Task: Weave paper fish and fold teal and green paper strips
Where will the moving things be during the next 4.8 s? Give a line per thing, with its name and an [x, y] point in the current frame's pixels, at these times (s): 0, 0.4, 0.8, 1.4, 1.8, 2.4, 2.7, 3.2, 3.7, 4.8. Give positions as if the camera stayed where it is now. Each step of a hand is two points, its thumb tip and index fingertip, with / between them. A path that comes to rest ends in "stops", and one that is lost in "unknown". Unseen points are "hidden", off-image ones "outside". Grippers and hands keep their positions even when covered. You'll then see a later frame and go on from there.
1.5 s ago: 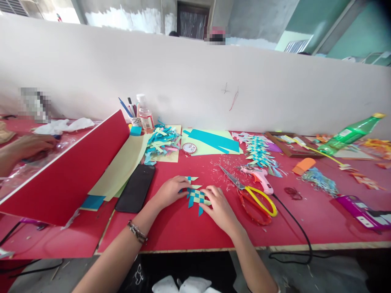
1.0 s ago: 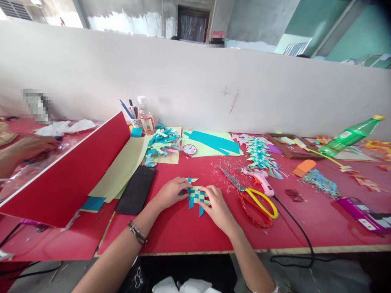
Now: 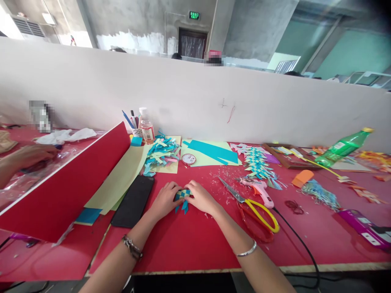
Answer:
teal and pale green woven paper fish: [183, 196] [182, 187] [180, 190] [176, 185] [173, 178] [173, 174] stops
long teal paper strip: [206, 153] [206, 153] [206, 153] [207, 142] [208, 135] [187, 216] [195, 225] [198, 228] [195, 225] [192, 225]
left hand: [183, 199]/[184, 191] [180, 187]/[179, 184] [177, 189]/[174, 191] [172, 186]/[170, 184] [167, 180]/[161, 170] [195, 217]/[199, 212] [194, 227]/[195, 226] [185, 234]/[187, 233] [179, 233]/[179, 234] [171, 227]/[166, 230]
right hand: [186, 196]/[184, 190] [187, 187]/[184, 188] [204, 163]/[204, 161] unknown

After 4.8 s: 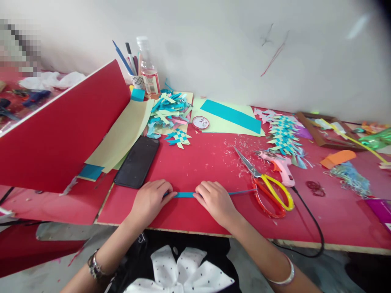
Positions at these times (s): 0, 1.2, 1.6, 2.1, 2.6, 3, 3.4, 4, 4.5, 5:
long teal paper strip: [199, 195] [204, 195] [204, 196] [204, 196] [204, 195] [187, 197] [186, 197] [187, 197] [187, 199] [189, 200]
left hand: [175, 192]/[169, 194] [197, 228]/[192, 199] [190, 226]/[184, 195] [184, 225]/[180, 195] [184, 223]/[179, 194] [218, 234]/[213, 200] [224, 237]/[218, 199] [224, 238]/[219, 199] [225, 237]/[218, 200] [192, 232]/[186, 198]
right hand: [195, 193]/[199, 196] [196, 193]/[199, 196] [199, 194]/[203, 195] [220, 193]/[222, 196] [231, 192]/[234, 195] [217, 195]/[220, 199] [227, 195]/[230, 200] [236, 194]/[238, 199] [217, 219]/[217, 196] [216, 220]/[219, 194]

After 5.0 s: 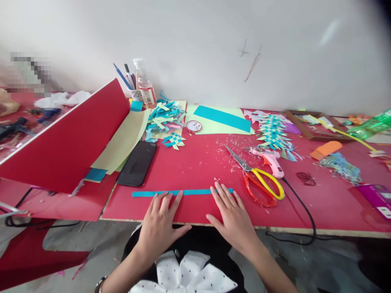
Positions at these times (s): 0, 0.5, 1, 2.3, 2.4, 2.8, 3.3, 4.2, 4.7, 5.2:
long teal paper strip: [183, 193] [182, 193] [183, 191] [176, 198] [177, 196] [171, 197] [174, 194] [185, 185] [186, 185] [182, 192]
left hand: [189, 224]/[182, 192] [158, 221]/[152, 193] [155, 207]/[152, 190] [156, 197]/[151, 210] [159, 198]/[155, 210] [169, 200]/[163, 210] [176, 194]/[175, 200] [186, 188]/[185, 183] [173, 186]/[167, 194] [177, 192]/[171, 199]

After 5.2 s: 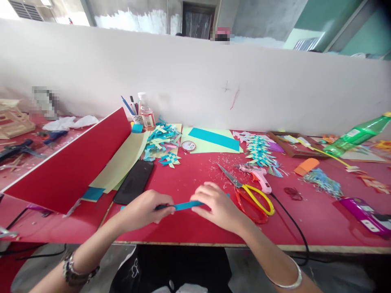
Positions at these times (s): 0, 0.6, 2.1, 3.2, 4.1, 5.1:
long teal paper strip: [177, 208] [179, 201] [172, 208] [210, 194] [189, 214] [173, 208]
left hand: [172, 208]/[167, 216] [154, 194]/[151, 201] [170, 210]/[169, 226] [141, 194]/[137, 200] [185, 211]/[184, 223] [177, 210]/[176, 217]
right hand: [196, 205]/[193, 201] [206, 202]/[209, 210] [222, 187]/[220, 191] [222, 197]/[228, 207] [205, 213]/[204, 217] [185, 211]/[187, 215]

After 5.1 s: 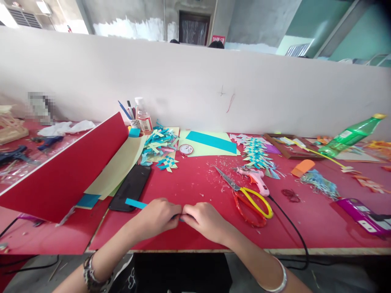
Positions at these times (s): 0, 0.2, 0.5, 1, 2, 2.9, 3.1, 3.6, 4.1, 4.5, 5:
long teal paper strip: [171, 214] [168, 217] [175, 210] [181, 193] [188, 202] [191, 213] [192, 215] [189, 219] [190, 219] [188, 219] [190, 216]
left hand: [175, 216]/[174, 223] [169, 215]/[168, 221] [144, 205]/[144, 211] [177, 182]/[182, 168] [200, 182]/[199, 188] [187, 168]/[187, 175] [187, 169]/[186, 177] [190, 171]/[189, 181] [190, 170]/[190, 181] [190, 170]/[189, 181] [192, 171]/[192, 180]
right hand: [183, 217]/[186, 221] [186, 216]/[189, 223] [208, 207]/[212, 217] [191, 198]/[192, 207] [196, 164]/[197, 168] [189, 172]/[189, 176] [189, 171]/[190, 177] [189, 171]/[192, 180] [189, 172]/[192, 181] [190, 171]/[192, 181] [194, 167]/[194, 177]

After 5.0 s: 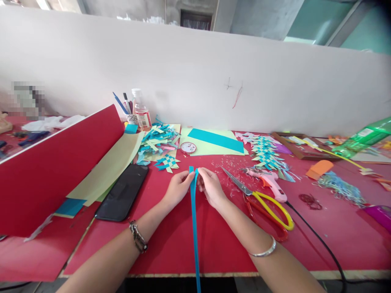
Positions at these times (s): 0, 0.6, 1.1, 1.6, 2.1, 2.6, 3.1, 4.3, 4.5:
long teal paper strip: [195, 228] [191, 224] [192, 220] [192, 217] [190, 217] [192, 212] [185, 209] [191, 207] [189, 206]
right hand: [198, 167]/[199, 179] [192, 172]/[193, 182] [192, 172]/[193, 183] [192, 171]/[194, 182] [196, 171]/[197, 183] [194, 173]/[197, 184] stops

